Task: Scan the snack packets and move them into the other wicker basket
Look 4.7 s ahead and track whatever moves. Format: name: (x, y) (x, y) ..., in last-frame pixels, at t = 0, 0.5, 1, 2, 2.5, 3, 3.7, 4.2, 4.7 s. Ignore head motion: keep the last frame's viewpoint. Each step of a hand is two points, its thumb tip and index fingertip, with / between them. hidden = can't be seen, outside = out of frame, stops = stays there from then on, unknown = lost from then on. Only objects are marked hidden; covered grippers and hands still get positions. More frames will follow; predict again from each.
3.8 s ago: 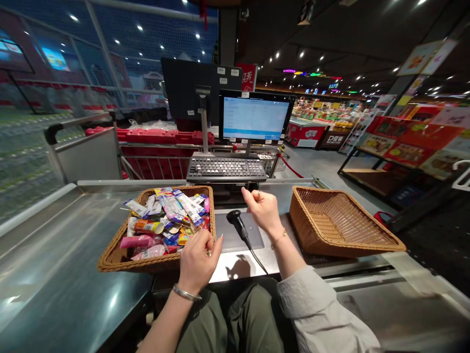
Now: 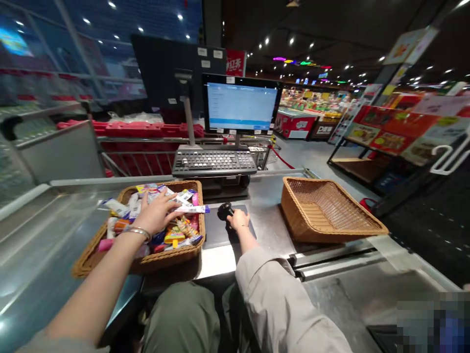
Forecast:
black handheld barcode scanner: (226, 212) (225, 203) (224, 196) (229, 196) (218, 202) (212, 203) (215, 201) stops
white and blue snack stick packet: (191, 209) (192, 210) (193, 209) (199, 200) (194, 194) (194, 189) (198, 188) (201, 187) (204, 186)
left hand: (181, 211)/(181, 207) (181, 212)/(180, 209) (181, 211)/(181, 208) (186, 204)/(185, 199) (184, 195)/(183, 192) (181, 192)/(180, 188) (188, 191)/(188, 187) (191, 190)/(191, 187) (193, 189)/(193, 186)
right hand: (228, 217)/(233, 212) (227, 212)/(232, 208) (228, 204)/(231, 200) (238, 208)/(239, 199) (231, 215)/(227, 206) (228, 217)/(224, 204) (229, 217)/(227, 211) stops

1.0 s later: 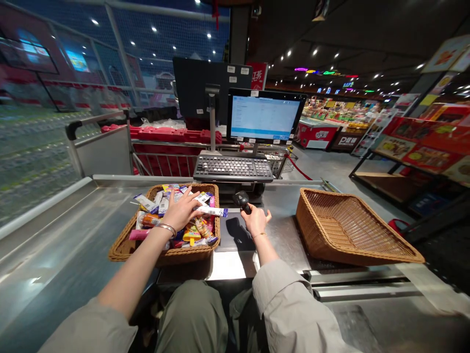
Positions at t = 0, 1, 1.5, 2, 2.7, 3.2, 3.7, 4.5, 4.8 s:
black handheld barcode scanner: (242, 201) (250, 201) (241, 207) (236, 212) (238, 211) (238, 213) (240, 212) (299, 222) (313, 228)
white and blue snack stick packet: (211, 211) (219, 203) (215, 197) (214, 192) (218, 192) (221, 191) (224, 191) (275, 189) (297, 196)
left hand: (201, 211)/(200, 208) (206, 205)/(206, 201) (205, 197)/(205, 194) (203, 194)/(203, 190) (209, 193)/(209, 189) (212, 193)/(212, 190) (214, 192)/(214, 189) (265, 187)/(265, 184) (285, 191)/(286, 189)
right hand: (244, 209)/(246, 206) (255, 214)/(256, 205) (247, 220)/(244, 211) (244, 222)/(241, 209) (245, 222)/(243, 215) (244, 223)/(243, 218) (247, 223)/(245, 216) (301, 229)/(304, 225) (317, 235)/(321, 229)

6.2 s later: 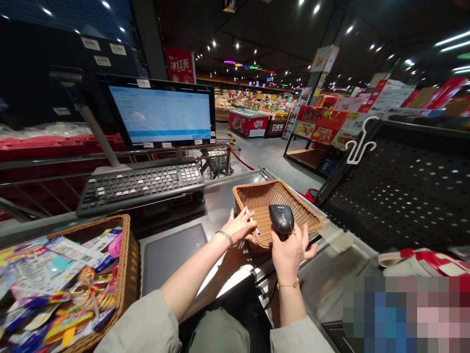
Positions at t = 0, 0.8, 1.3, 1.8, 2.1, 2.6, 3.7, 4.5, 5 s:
black handheld barcode scanner: (281, 220) (256, 220) (256, 224) (208, 226) (165, 238) (129, 253) (135, 247) (123, 247) (124, 249)
white and blue snack stick packet: (254, 227) (231, 231) (220, 224) hidden hidden hidden hidden hidden hidden
white and blue snack stick packet: hidden hidden hidden hidden hidden hidden (63, 247) (89, 225) (93, 224)
left hand: (257, 245)/(256, 230) (233, 252)/(234, 238) (235, 260)/(235, 241) (143, 266)/(146, 225) (71, 260)/(83, 233) (75, 267)/(91, 248) (37, 255)/(39, 251) (74, 239)/(73, 237) (78, 237)/(76, 236)
right hand: (275, 228)/(279, 227) (253, 230)/(256, 229) (249, 235)/(256, 230) (198, 241)/(210, 229) (163, 251)/(169, 240) (132, 265)/(132, 258) (139, 261)/(140, 254) (126, 264)/(131, 250) (127, 265)/(131, 253)

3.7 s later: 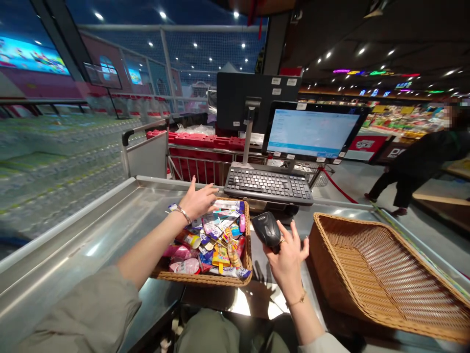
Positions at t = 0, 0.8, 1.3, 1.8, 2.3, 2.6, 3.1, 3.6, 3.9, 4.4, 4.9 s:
black handheld barcode scanner: (267, 229) (266, 226) (265, 228) (266, 228) (264, 231) (264, 231) (286, 233) (328, 246) (377, 261) (437, 283) (445, 282)
white and blue snack stick packet: (226, 206) (246, 199) (246, 199) (247, 199) (245, 197) (246, 197) (258, 198) (282, 206) (305, 217) (344, 241) (357, 266)
left hand: (217, 205)/(217, 202) (240, 205)/(239, 203) (242, 204)/(239, 203) (241, 204)/(241, 203) (241, 204)/(241, 202) (242, 203)/(242, 201) (251, 202)/(252, 200) (280, 208)/(277, 205) (306, 214)/(302, 209) (349, 223)/(350, 224) (344, 230)/(364, 217)
right hand: (269, 242)/(269, 236) (267, 240)/(270, 232) (267, 241)/(269, 233) (267, 242)/(269, 234) (266, 244)/(266, 236) (268, 245)/(268, 233) (287, 246)/(288, 239) (326, 257)/(329, 252) (366, 267)/(383, 258) (417, 284)/(424, 285) (421, 281)/(423, 286)

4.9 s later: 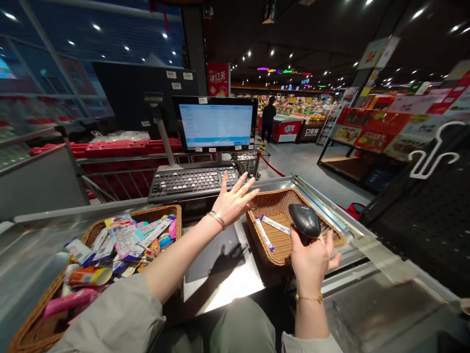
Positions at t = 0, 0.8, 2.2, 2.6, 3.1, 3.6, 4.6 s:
black handheld barcode scanner: (305, 222) (216, 224) (197, 238) (198, 238) stops
white and blue snack stick packet: hidden hidden hidden hidden hidden (153, 221) (146, 228)
left hand: (251, 207)/(260, 192) (146, 241)/(149, 220) (160, 239)/(149, 235) (159, 239)/(151, 231) (149, 232)/(146, 224) (136, 229)/(139, 223) (133, 234)/(135, 232)
right hand: (292, 227)/(299, 229) (210, 236)/(216, 227) (191, 251)/(198, 240) (194, 251)/(200, 239) stops

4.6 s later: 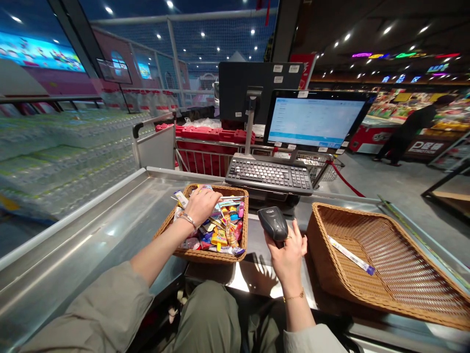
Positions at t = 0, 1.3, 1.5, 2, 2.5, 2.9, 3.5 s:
white and blue snack stick packet: (229, 199) (231, 200) (237, 201) (240, 203) (249, 202) (252, 200) (252, 198)
left hand: (221, 200)/(221, 198) (223, 203)/(222, 198) (226, 207)/(222, 199) (229, 209)/(225, 202) (236, 202)/(237, 195) (240, 199)/(241, 193) (238, 197)/(240, 191)

